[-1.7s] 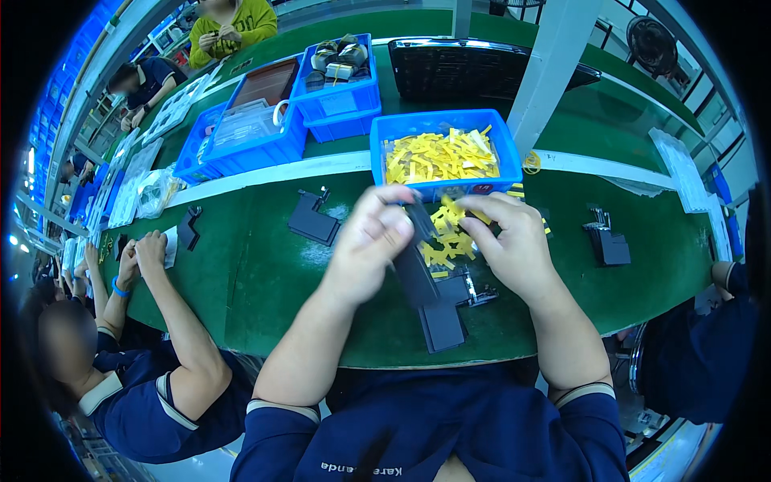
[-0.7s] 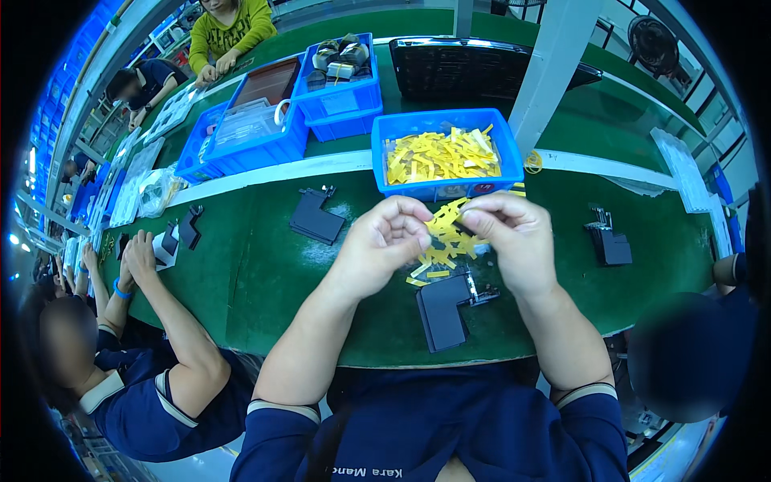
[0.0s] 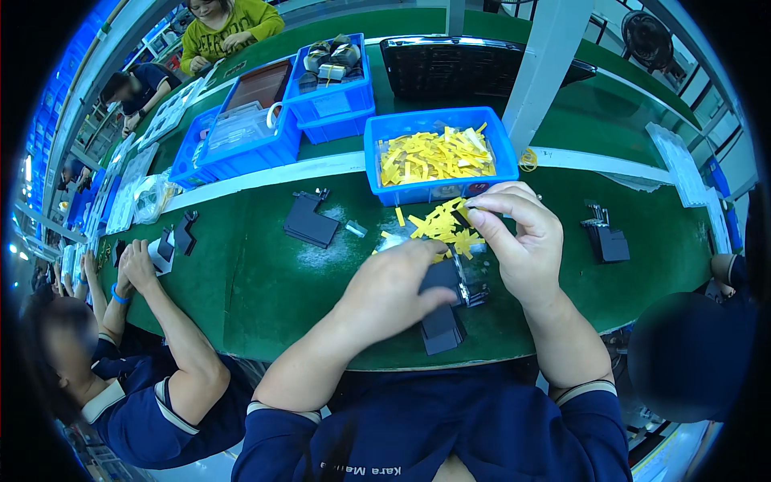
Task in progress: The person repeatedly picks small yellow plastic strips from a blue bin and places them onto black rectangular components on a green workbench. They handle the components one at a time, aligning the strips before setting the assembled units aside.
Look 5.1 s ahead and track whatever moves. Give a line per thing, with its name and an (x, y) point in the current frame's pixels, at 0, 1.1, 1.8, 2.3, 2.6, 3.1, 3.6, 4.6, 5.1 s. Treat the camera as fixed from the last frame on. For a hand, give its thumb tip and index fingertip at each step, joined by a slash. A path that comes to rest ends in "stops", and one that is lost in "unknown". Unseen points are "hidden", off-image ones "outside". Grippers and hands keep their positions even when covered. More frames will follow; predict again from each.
black L-shaped component with metal bracket: (438, 287) (443, 279) (430, 267) (431, 276) (442, 263) (437, 253) (445, 265) (444, 255) (446, 258)
small yellow-backed adhesive strip: (464, 206) (443, 229) (446, 233) hidden hidden hidden hidden hidden hidden
left hand: (449, 299)/(443, 251) (440, 257)/(442, 245) (428, 246)/(431, 237) (431, 257)/(435, 250) (431, 250)/(433, 236) (440, 255)/(431, 236) (448, 266)/(446, 248) (427, 245)/(422, 227) (431, 245)/(430, 231)
right hand: (473, 216)/(471, 204) (454, 236)/(456, 221) (466, 243)/(472, 229) (485, 216)/(491, 209) (473, 227)/(470, 207) (448, 251)/(456, 231) (454, 258)/(462, 247) (478, 219)/(477, 201) (474, 221)/(475, 214)

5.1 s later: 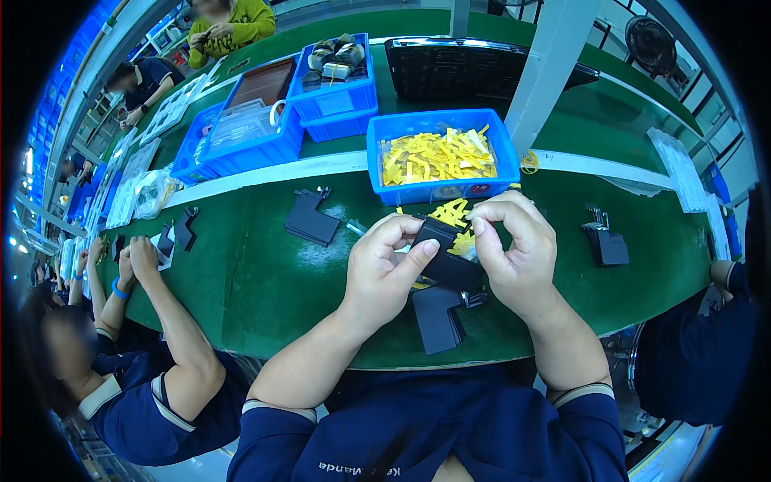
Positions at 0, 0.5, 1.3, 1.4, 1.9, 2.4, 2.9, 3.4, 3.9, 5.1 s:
black L-shaped component with metal bracket: (447, 258) (443, 277) (442, 277) (439, 277) (434, 280) (315, 217) stops
black L-shaped component with metal bracket: (437, 317) (437, 317) (437, 317) (437, 317) (437, 317) (437, 317) (437, 317) (437, 317) (439, 274) (446, 276)
small yellow-backed adhesive strip: hidden hidden hidden hidden hidden (457, 226) (436, 228) (458, 215) (448, 236) (440, 230)
left hand: (432, 246)/(431, 231) (438, 260)/(443, 246) (434, 256)/(442, 242) (433, 254)/(440, 242) (436, 261)/(440, 251) (296, 189)/(286, 180) (432, 248)/(431, 220) (445, 335)/(442, 266) (435, 259)/(437, 242) (441, 262)/(437, 238)
right hand: (476, 222)/(476, 215) (465, 246)/(455, 242) (465, 239)/(456, 234) (465, 236)/(457, 231) (462, 252)/(458, 249) (462, 226)/(460, 207) (450, 233)/(448, 224) (465, 222)/(466, 216) (460, 236)/(461, 222) (449, 238)/(453, 229)

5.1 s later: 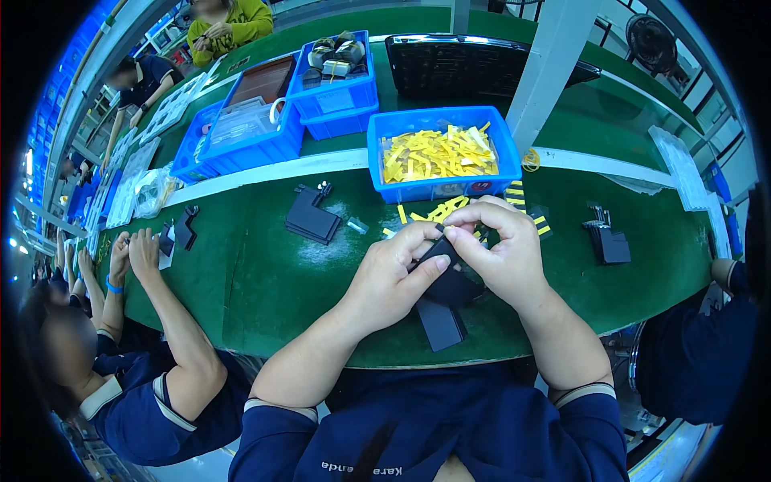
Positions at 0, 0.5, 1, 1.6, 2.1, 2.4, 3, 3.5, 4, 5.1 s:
black L-shaped component with metal bracket: (448, 274) (437, 263) (431, 256) (426, 265) (426, 270) (424, 271) (426, 267) (426, 263) (417, 261) (442, 257)
left hand: (443, 260)/(439, 236) (434, 252)/(430, 229) (425, 241)/(425, 229) (424, 240)/(430, 235) (428, 247)/(431, 239) (428, 247)/(432, 240) (430, 247)/(430, 239) (426, 242)/(428, 232) (414, 230)/(421, 222) (443, 259)/(440, 216)
right hand: (451, 235)/(455, 227) (455, 237)/(461, 226) (463, 236)/(469, 226) (471, 223)/(473, 211) (457, 249)/(465, 238) (457, 253)/(467, 242) (451, 242)/(457, 234) (460, 234)/(463, 224) (484, 218)/(487, 219) (455, 248)/(459, 240)

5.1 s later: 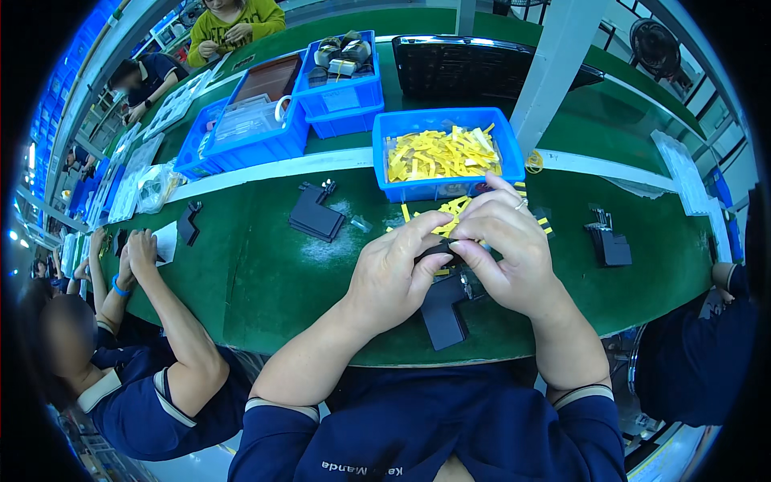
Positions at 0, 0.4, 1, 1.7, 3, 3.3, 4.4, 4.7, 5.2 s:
black L-shaped component with metal bracket: (446, 254) (449, 255) (443, 248) (446, 269) (430, 271) (400, 247) (315, 210) stops
yellow and black striped sheet of strips: hidden hidden hidden hidden hidden hidden (525, 174) (505, 181) (458, 199)
left hand: (446, 258)/(443, 215) (444, 254)/(445, 224) (431, 242)/(431, 218) (435, 249)/(435, 221) (430, 245)/(433, 228) (394, 209)/(392, 193) (377, 206)/(370, 178) (419, 237)/(421, 208) (429, 234)/(425, 225)
right hand: (458, 247)/(462, 239) (463, 238)/(471, 213) (472, 217)/(474, 202) (468, 225)/(455, 225) (460, 236)/(449, 232) (445, 248)/(444, 241) (528, 186)/(536, 187) (501, 204)/(500, 199) (447, 222)/(446, 213)

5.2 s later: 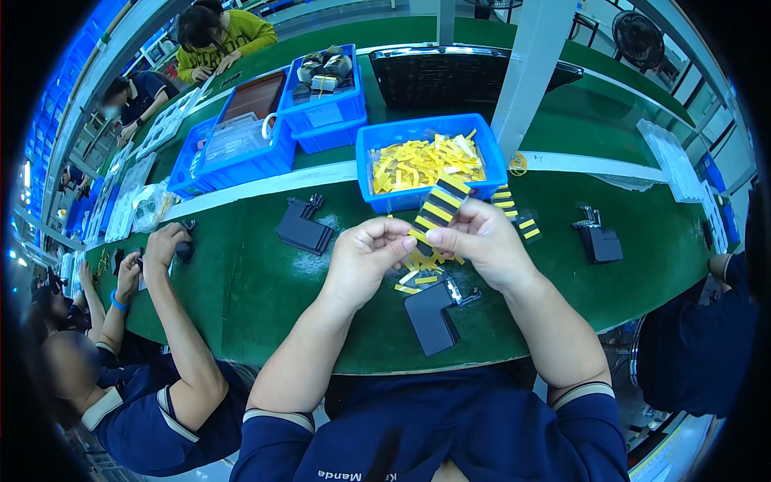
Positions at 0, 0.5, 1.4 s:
yellow and black striped sheet of strips: (441, 207) (474, 206) (475, 215)
left hand: (415, 243)/(411, 234) (381, 253)/(377, 239) (444, 333)/(427, 286)
right hand: (431, 231)/(430, 222) (446, 224)/(446, 202) (459, 218)/(456, 204)

